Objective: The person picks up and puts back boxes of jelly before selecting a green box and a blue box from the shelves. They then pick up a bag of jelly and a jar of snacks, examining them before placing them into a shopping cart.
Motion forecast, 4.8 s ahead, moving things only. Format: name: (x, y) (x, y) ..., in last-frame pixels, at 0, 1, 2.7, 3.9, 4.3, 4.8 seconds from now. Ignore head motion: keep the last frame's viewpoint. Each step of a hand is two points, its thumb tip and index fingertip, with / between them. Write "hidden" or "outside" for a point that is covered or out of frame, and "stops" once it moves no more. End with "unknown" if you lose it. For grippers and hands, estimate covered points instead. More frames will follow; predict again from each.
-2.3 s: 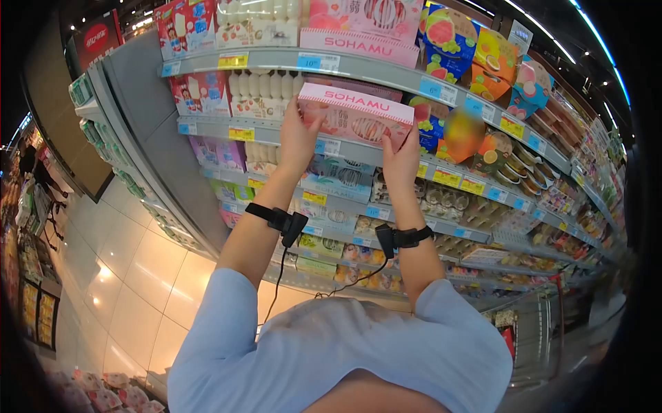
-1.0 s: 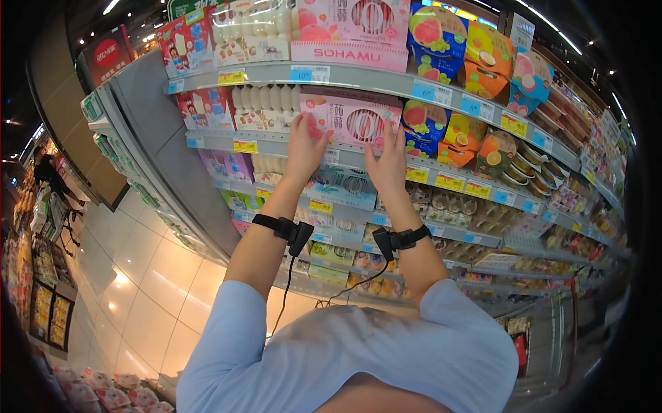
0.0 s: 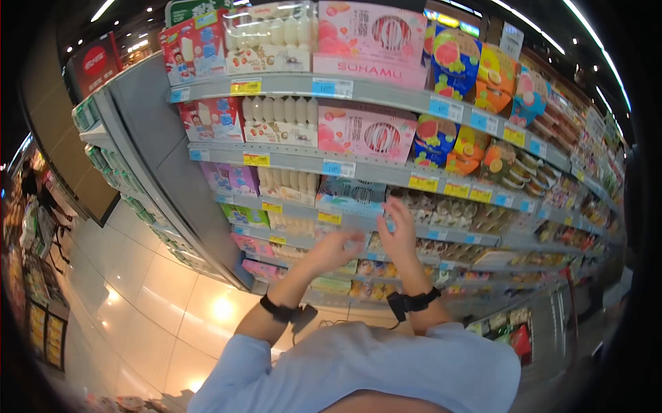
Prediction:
pink SOHAMU peach jelly box: hidden hidden (448, 391) (335, 318) (357, 270) (392, 186)
left hand: (361, 250)/(362, 239) (339, 400)/(340, 394) outside (279, 326)/(267, 302) (311, 249)/(315, 223) (335, 180)/(339, 158)
right hand: (383, 215)/(392, 200) (471, 364)/(466, 367) (459, 382)/(467, 376) (417, 275)/(379, 257) (398, 257)/(393, 237) (439, 192)/(450, 163)

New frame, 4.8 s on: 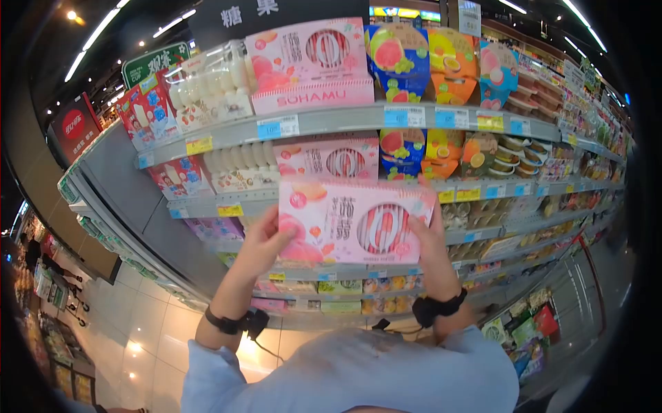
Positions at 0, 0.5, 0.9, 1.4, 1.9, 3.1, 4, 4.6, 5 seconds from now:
pink SOHAMU peach jelly box: (355, 222) (329, 200) (295, 90) (296, 62) (300, 53) (308, 54) (295, 55) (307, 64) (307, 64)
left hand: (292, 229)/(295, 203) (256, 205)/(264, 193) (212, 111)/(216, 101) (222, 74)/(223, 68) (244, 70)/(234, 64) (206, 73)/(206, 54) (219, 76)/(209, 45) (323, 315)/(329, 288) (358, 391)/(362, 371)
right hand: (408, 217)/(419, 178) (379, 187)/(389, 153) (348, 77)/(369, 38) (332, 33)/(339, 5) (345, 32)/(350, 13) (303, 47)/(305, 26) (301, 19)/outside (542, 336)/(539, 335) (492, 370)/(494, 362)

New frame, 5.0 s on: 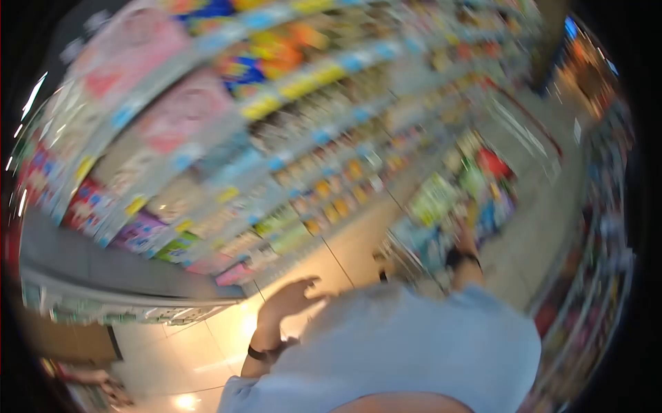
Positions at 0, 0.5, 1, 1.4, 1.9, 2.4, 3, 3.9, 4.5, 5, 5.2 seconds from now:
green grape jelly box: (431, 198) (431, 198) (433, 207) (445, 210) (440, 243) (359, 398) (318, 396) (280, 304) (283, 249) (278, 235) (265, 230)
left hand: (324, 299)/(318, 279) (421, 292)/(416, 277) (431, 294)/(419, 283) (424, 318)/(412, 306) (412, 366)/(400, 344) outside (290, 412)/(283, 405) (271, 309)/(262, 292) (250, 306)/(247, 304) (286, 323)/(285, 324) (291, 319)/(291, 320)
right hand: (457, 224)/(455, 217) (440, 216)/(433, 226) (431, 219)/(426, 223) (453, 217)/(446, 219) (457, 267)/(449, 251) (378, 392)/(365, 377) (340, 361)/(327, 353) (302, 301)/(293, 288) (282, 240)/(283, 231) (282, 232)/(279, 223) (278, 229)/(273, 219)

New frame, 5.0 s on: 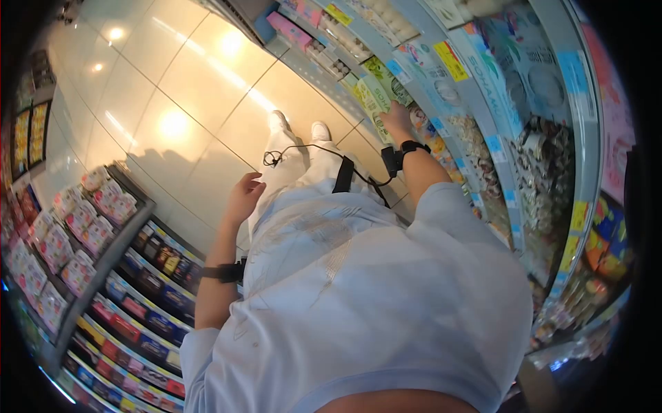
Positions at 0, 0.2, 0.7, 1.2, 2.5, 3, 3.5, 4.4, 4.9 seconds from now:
green grape jelly box: (376, 106) (379, 85) (379, 78) (380, 77) (379, 75) (391, 83) stops
green grape jelly box: (419, 269) (419, 269) (419, 269) (419, 269) (419, 269) (419, 269) (419, 269) (420, 269) (411, 313)
left hand: (263, 185)/(260, 176) (271, 188)/(268, 181) (278, 193)/(275, 186) (280, 188)/(276, 182) (267, 197)/(262, 193) (261, 190)/(259, 182) (249, 214)/(252, 206) (349, 329)/(355, 321) (349, 329)/(356, 318)
right hand: (382, 113)/(393, 104) (386, 107)/(398, 95) (392, 90)/(403, 87) (396, 86)/(403, 89) (377, 86)/(389, 75) (367, 119)/(369, 121) (424, 265)/(425, 260) (411, 263)/(406, 257) (399, 314)/(400, 306)

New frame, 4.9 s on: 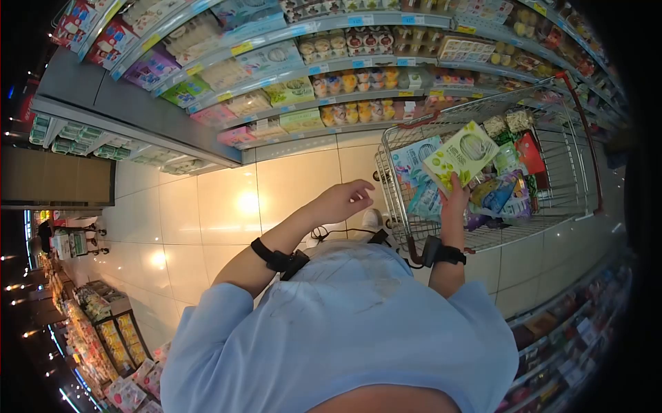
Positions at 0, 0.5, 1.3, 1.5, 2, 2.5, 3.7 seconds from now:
green grape jelly box: (461, 157) (279, 193) (220, 251) (199, 244) (199, 171) (230, 123) (275, 97)
left hand: (370, 203)/(371, 191) (285, 214)/(292, 188) (229, 247)/(228, 219) (174, 229)/(193, 206) (181, 170)/(180, 171) (222, 152)/(220, 159) (276, 96)/(289, 89)
right hand: (454, 173)/(457, 173) (312, 236)/(323, 203) (241, 242)/(228, 219) (231, 236)/(227, 211) (210, 152)/(218, 161) (238, 125)/(241, 117) (285, 95)/(281, 85)

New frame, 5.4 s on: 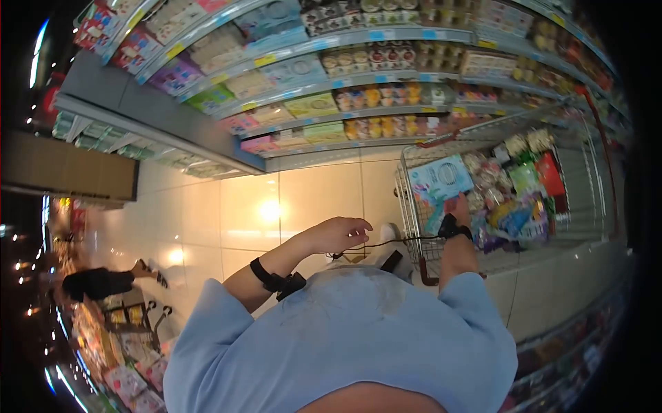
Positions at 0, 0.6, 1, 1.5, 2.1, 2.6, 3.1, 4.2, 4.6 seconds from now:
light blue SOHAMU jelly box: (442, 181) (437, 179) (453, 180) (457, 159) (270, 153) (233, 59) (250, 20) (267, 18) (267, 17)
left hand: (365, 240)/(369, 231) (349, 233)/(348, 225) (350, 231)/(352, 221) (296, 215)/(301, 189) (243, 173)/(236, 138) (241, 68)/(241, 47) (256, 32)/(254, 17) (262, 13)/(260, 6) (263, 22)/(258, 6)
right hand: (455, 193)/(453, 194) (444, 178)/(438, 184) (465, 178)/(469, 184) (463, 194)/(479, 181) (279, 174)/(287, 158) (251, 77)/(252, 78) (263, 50)/(268, 43) (310, 18)/(312, 1) (308, 17)/(310, 0)

